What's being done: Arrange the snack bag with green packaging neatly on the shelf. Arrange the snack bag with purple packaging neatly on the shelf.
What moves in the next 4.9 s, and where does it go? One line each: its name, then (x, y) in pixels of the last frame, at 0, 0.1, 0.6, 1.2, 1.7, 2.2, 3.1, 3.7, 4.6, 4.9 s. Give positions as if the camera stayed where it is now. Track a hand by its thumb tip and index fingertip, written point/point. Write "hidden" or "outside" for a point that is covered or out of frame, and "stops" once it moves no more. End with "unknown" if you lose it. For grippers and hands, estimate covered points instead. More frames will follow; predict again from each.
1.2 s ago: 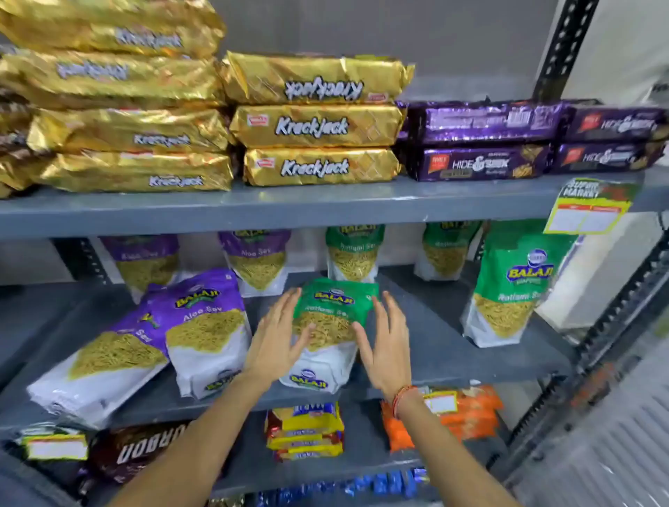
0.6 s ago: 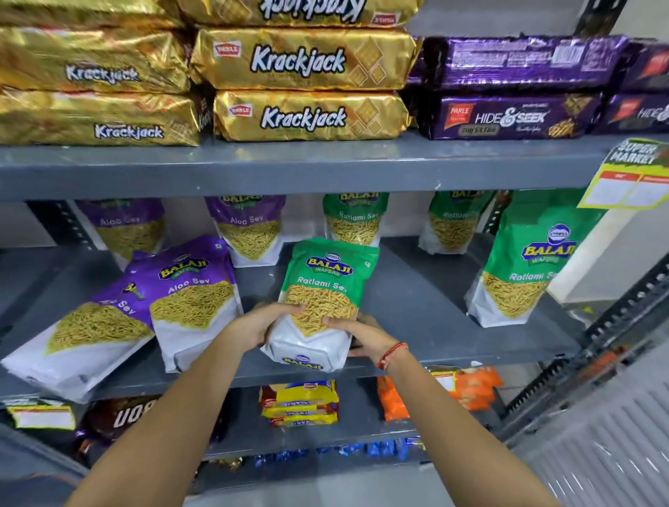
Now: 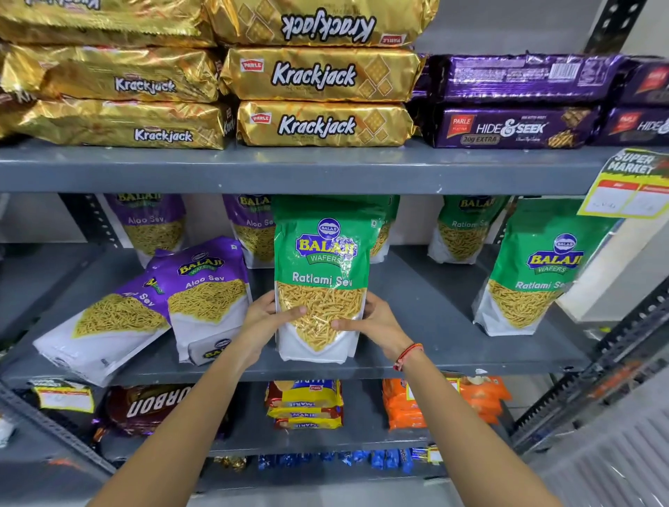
green Balaji Ratlami Sev bag: (324, 277) (329, 276) (391, 263) (404, 266) (411, 271) stops
purple Balaji Aloo Sev bag: (206, 299) (206, 299) (206, 299) (206, 299) (209, 298) (206, 300) (228, 269) (273, 268) (265, 266) (265, 266)
purple Balaji Aloo Sev bag: (108, 322) (108, 322) (108, 322) (108, 322) (108, 322) (108, 322) (108, 322) (108, 322) (108, 322) (124, 314)
left hand: (307, 311)/(299, 291) (312, 307)/(305, 287) (375, 303)/(365, 277) (373, 316)/(352, 284) (199, 314)/(185, 311) (207, 326)/(202, 331) (220, 340)/(210, 301) (253, 331)/(249, 300) (107, 294)/(90, 282) (105, 314)/(100, 309)
right hand: (332, 326)/(339, 299) (337, 323)/(344, 295) (397, 310)/(404, 287) (412, 318)/(434, 299) (263, 319)/(277, 311) (218, 322)/(231, 325) (237, 335)/(267, 296) (275, 331)/(302, 304) (179, 337)/(201, 330) (127, 330)/(151, 339)

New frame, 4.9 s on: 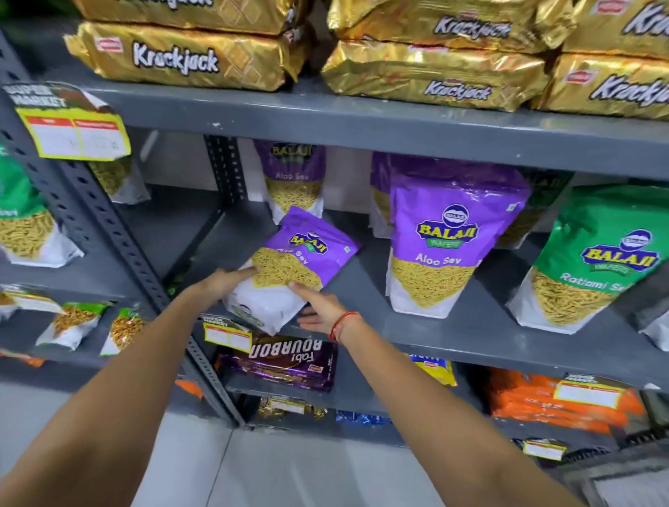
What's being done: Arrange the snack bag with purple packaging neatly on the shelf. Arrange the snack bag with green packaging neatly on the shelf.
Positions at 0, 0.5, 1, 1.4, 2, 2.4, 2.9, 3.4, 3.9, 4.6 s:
purple Balaji Aloo Sev bag: (444, 240) (444, 240) (444, 240) (444, 240) (444, 240) (444, 240) (444, 240) (444, 240) (415, 245) (402, 244)
purple Balaji Aloo Sev bag: (285, 270) (270, 236) (272, 227) (286, 229) (261, 225) (256, 224) (251, 225) stops
left hand: (261, 267)/(247, 260) (248, 291)/(240, 271) (262, 283)/(243, 255) (271, 284)/(256, 259) (243, 290)/(242, 268) (242, 289)/(239, 269) (241, 295)/(231, 269) (377, 307)/(359, 273) (378, 306)/(369, 284) (449, 314)/(446, 305)
right hand: (288, 286)/(296, 296) (266, 305)/(295, 265) (280, 295)/(307, 247) (289, 295)/(314, 258) (266, 292)/(286, 270) (263, 290)/(283, 271) (266, 296)/(294, 265) (423, 308)/(461, 288) (407, 308)/(429, 284) (537, 315)/(572, 311)

